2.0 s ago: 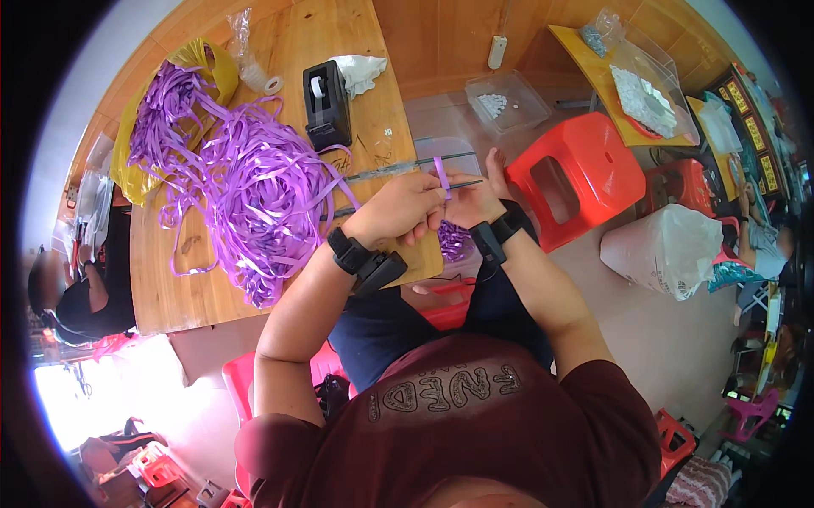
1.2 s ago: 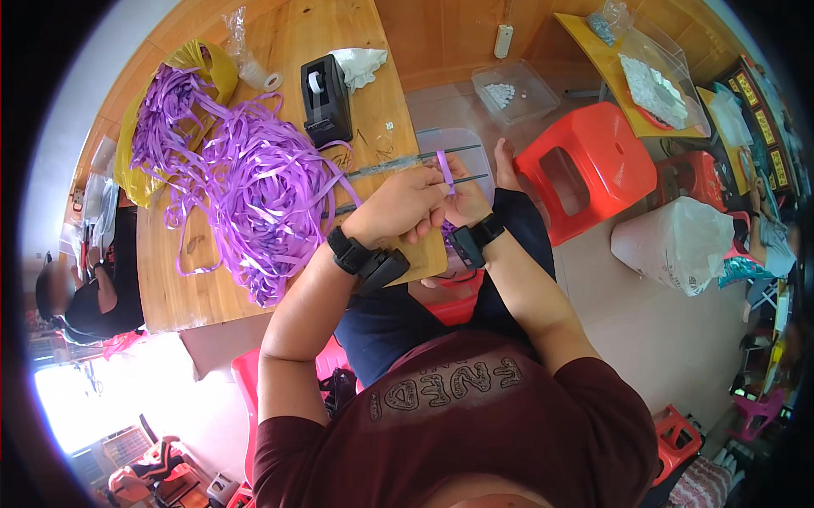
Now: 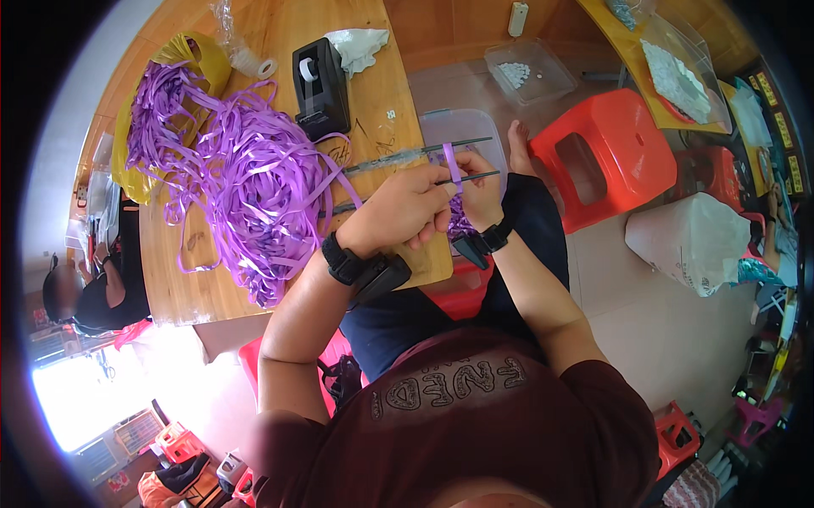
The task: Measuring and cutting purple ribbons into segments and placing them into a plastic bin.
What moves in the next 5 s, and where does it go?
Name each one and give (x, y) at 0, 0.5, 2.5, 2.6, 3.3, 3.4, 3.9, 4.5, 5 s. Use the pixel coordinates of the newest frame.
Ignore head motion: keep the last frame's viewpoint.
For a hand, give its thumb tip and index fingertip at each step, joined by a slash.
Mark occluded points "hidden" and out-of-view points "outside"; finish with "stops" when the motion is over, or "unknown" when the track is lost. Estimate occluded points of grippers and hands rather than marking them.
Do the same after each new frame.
right hand: (446, 168)/(446, 163) (508, 168)/(506, 170) (462, 151)/(447, 155) (464, 151)/(449, 156) (480, 151)/(470, 153) (481, 150)/(469, 152) (473, 152)/(463, 153) (462, 157)/(461, 151) (456, 160)/(458, 153)

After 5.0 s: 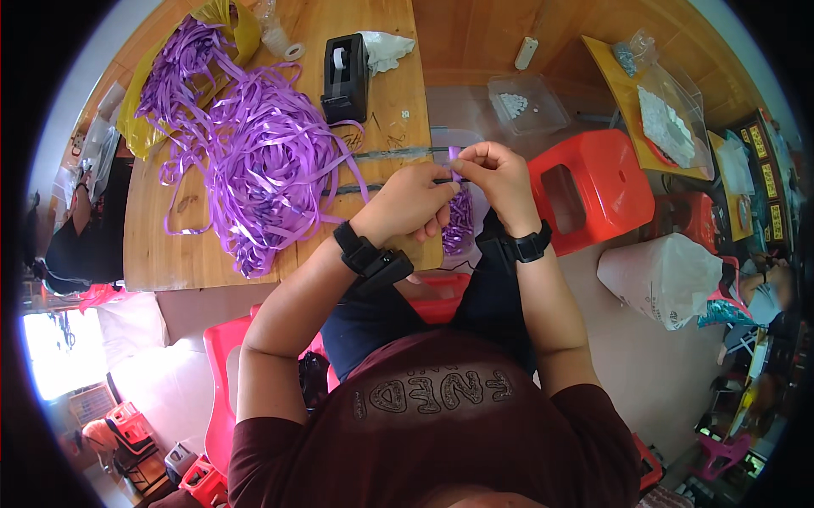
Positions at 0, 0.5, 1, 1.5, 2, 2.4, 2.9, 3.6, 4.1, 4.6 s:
left hand: (456, 191)/(452, 184) (456, 190)/(455, 185) (449, 183)/(447, 171) (454, 186)/(457, 181) (444, 137)/(447, 133) (453, 142)/(447, 141) stops
right hand: (457, 164)/(459, 159) (456, 165)/(461, 156) (458, 165)/(461, 155) (456, 165)/(461, 157) (457, 170)/(461, 161) (457, 184)/(463, 179) (443, 227)/(445, 231) (452, 237)/(452, 241) (430, 251)/(440, 243) (442, 235)/(447, 235)

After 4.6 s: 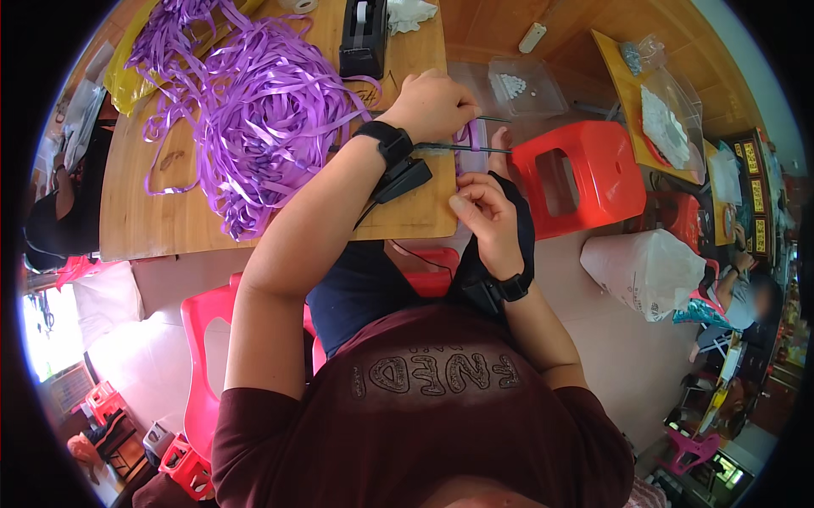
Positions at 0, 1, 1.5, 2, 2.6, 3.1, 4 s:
left hand: (473, 111)/(466, 109) (470, 112)/(463, 110) (470, 102)/(464, 98) (468, 147)/(464, 163) (469, 154)/(467, 160) (468, 144)/(472, 145) (482, 155)/(477, 175)
right hand: (454, 203)/(458, 204) (465, 144)/(466, 125) (462, 155)/(457, 154) (458, 131)/(456, 130) (461, 100)/(459, 95) (462, 157)/(455, 161) (378, 27)/(382, 36)

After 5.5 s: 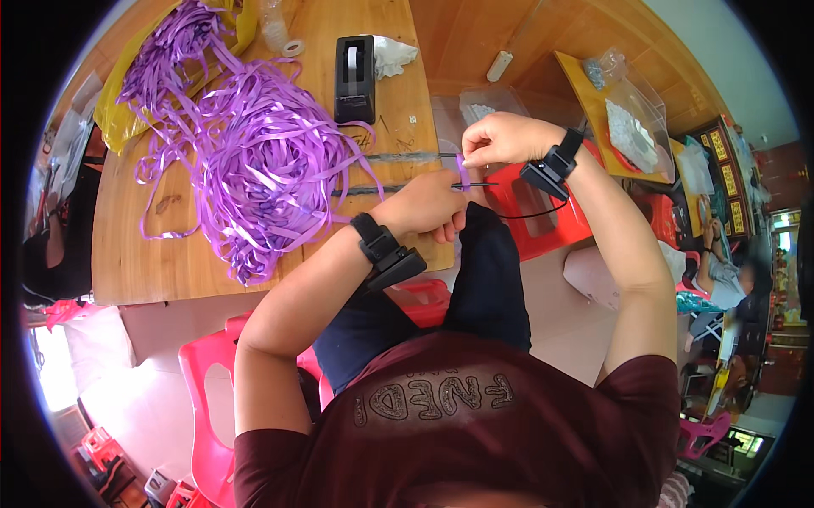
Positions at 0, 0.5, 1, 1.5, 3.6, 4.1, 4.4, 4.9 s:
purple ribbon segment: (463, 171) (462, 172) (464, 177) (459, 171) (505, 178) hidden hidden hidden
left hand: (466, 198)/(463, 195) (465, 198)/(459, 187) (466, 199)/(463, 191) (463, 199)/(459, 197) (452, 169)/(455, 163) (436, 148)/(443, 146) (438, 175)/(441, 168) (276, 138)/(270, 132)
right hand: (467, 163)/(478, 161) (470, 173)/(494, 164) (473, 167)/(461, 173) (486, 165)/(471, 173) (518, 168)/(505, 167) (454, 238)/(443, 235) (476, 223)/(469, 210) (441, 185)/(435, 175)

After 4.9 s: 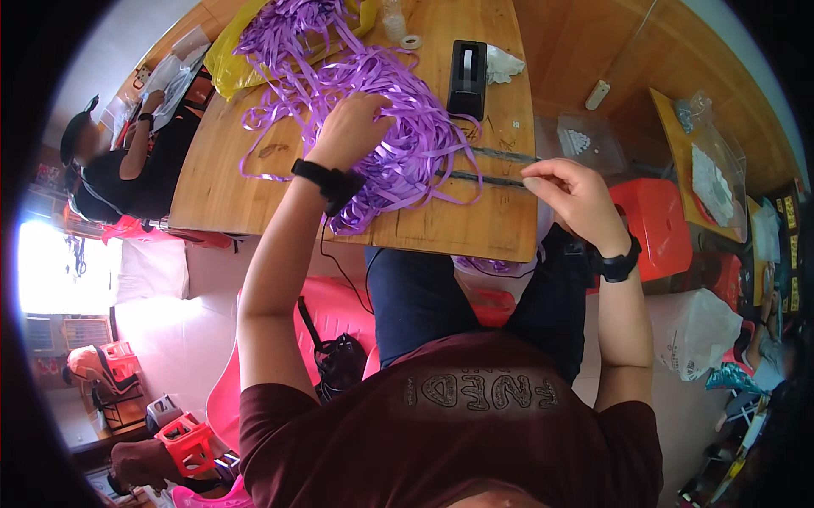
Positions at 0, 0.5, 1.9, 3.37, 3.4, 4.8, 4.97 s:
purple ribbon segment: hidden hidden (638, 198) (588, 175) (588, 174) (576, 176) (560, 174)
left hand: (394, 114)/(388, 109) (397, 96)/(385, 94) (610, 220)/(609, 198) (552, 161)/(544, 156) (552, 164)/(545, 159) (553, 154)/(553, 152) (552, 155)/(553, 153)
right hand: (535, 184)/(531, 175) (484, 166)/(486, 149) (640, 200)/(626, 193) (598, 187)/(595, 178) (598, 186)/(595, 177) (578, 169)/(571, 159) (563, 169)/(553, 161)

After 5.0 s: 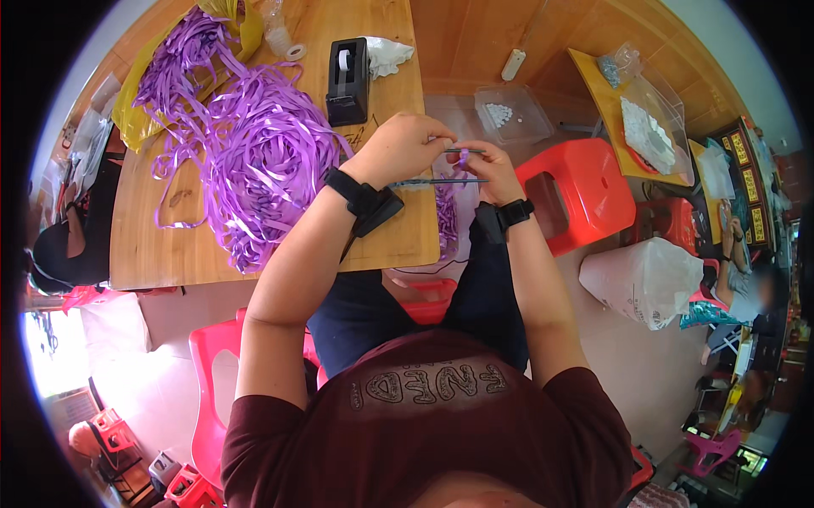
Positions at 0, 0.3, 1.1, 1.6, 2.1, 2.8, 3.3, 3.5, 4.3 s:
purple ribbon segment: (463, 157) (443, 163) (437, 199) (444, 199) (442, 207) (444, 220) (449, 224) (449, 227) (448, 231)
left hand: (446, 141)/(449, 137) (436, 152)/(444, 145) (461, 291)/(451, 283) (439, 276)/(423, 278) (446, 283)/(446, 274) (449, 294)/(440, 290) (451, 304)/(442, 300) (452, 315)/(445, 307) (449, 325)/(438, 322)
right hand: (467, 151)/(456, 144) (444, 167)/(434, 164) (440, 260)/(433, 263) (448, 257)/(445, 260) (445, 289)/(441, 290) (443, 207)/(440, 204) (449, 208)/(443, 207) (446, 210)/(440, 209) (451, 172)/(442, 168)

